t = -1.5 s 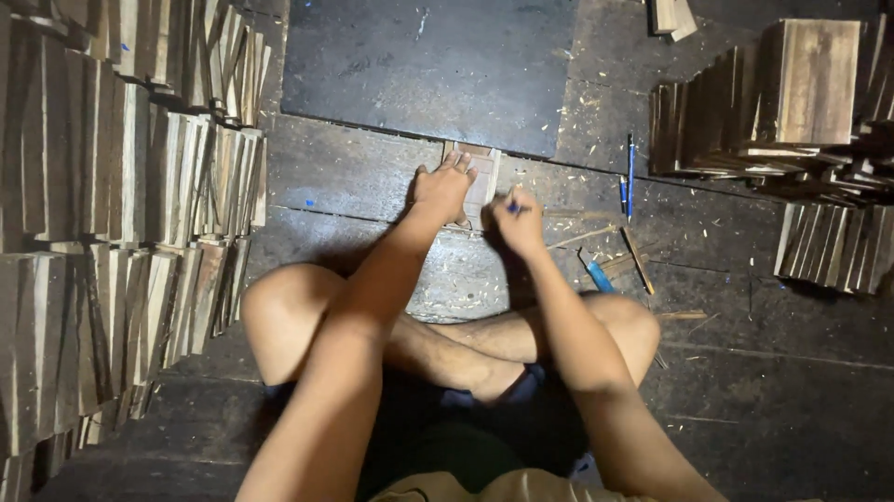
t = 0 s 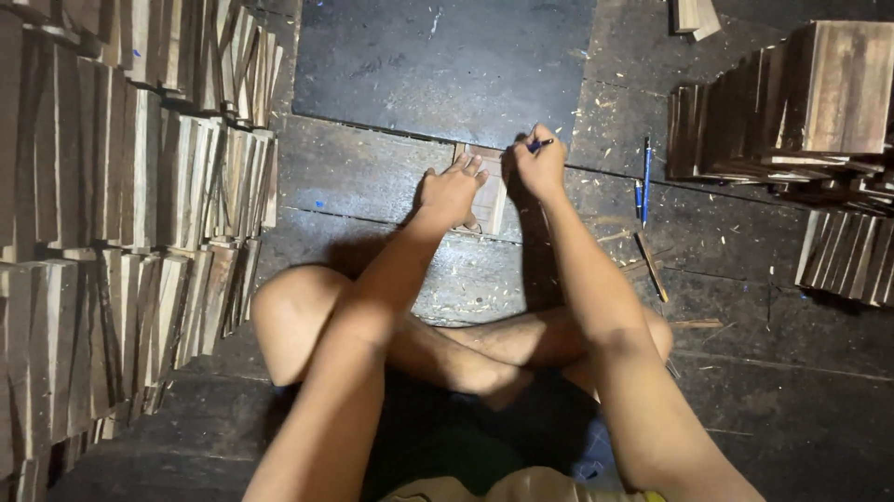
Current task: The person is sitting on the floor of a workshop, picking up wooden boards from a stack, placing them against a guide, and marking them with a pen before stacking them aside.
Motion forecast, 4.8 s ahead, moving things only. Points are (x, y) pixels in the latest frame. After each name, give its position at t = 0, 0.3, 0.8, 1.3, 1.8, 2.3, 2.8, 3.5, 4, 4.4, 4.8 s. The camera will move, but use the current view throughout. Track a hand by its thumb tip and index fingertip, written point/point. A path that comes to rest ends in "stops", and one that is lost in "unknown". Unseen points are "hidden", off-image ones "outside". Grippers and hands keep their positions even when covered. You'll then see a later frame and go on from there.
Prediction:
blue pen: (538, 145) (517, 233) (520, 202) (535, 153) (532, 251) (538, 202) (470, 202) (472, 182) (482, 160) (477, 148) (472, 197)
left hand: (472, 226)/(485, 176) (474, 225)/(487, 175) (474, 224)/(486, 175) (474, 224)/(487, 175) (476, 220)/(485, 193) (514, 248)/(496, 200) (514, 246)/(502, 217) (508, 248)/(498, 232) (519, 253)/(495, 215) (513, 255)/(492, 211) (522, 258)/(504, 220)
right hand: (520, 149)/(527, 152) (499, 229)/(505, 229) (498, 210)/(506, 208) (519, 155)/(526, 157) (506, 241)/(513, 242) (521, 200)/(529, 195) (461, 216)/(465, 202) (464, 196)/(465, 186) (470, 176)/(474, 167) (469, 164)/(473, 156) (459, 205)/(464, 195)

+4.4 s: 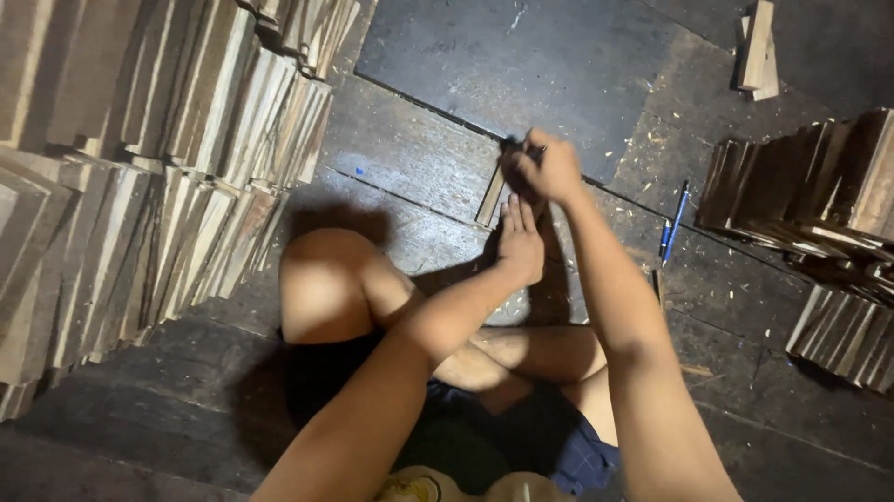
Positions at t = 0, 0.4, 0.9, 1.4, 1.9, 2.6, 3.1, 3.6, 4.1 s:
blue pen: (528, 151) (513, 196) (515, 187) (505, 196) (528, 134) (503, 195) (590, 154) (580, 180) (563, 219)
left hand: (535, 262)/(525, 215) (540, 267)/(530, 227) (543, 257)/(526, 223) (542, 266)/(531, 247) (534, 266)/(533, 225) (540, 262)/(528, 246) (530, 247)/(546, 206) (518, 205)/(540, 191) (515, 205)/(543, 188)
right hand: (516, 165)/(522, 158) (498, 201)/(505, 193) (501, 195)/(506, 186) (491, 213)/(498, 201) (516, 151)/(524, 144) (493, 197)/(495, 189) (564, 148)/(577, 150) (569, 175)/(577, 176) (547, 216)/(554, 218)

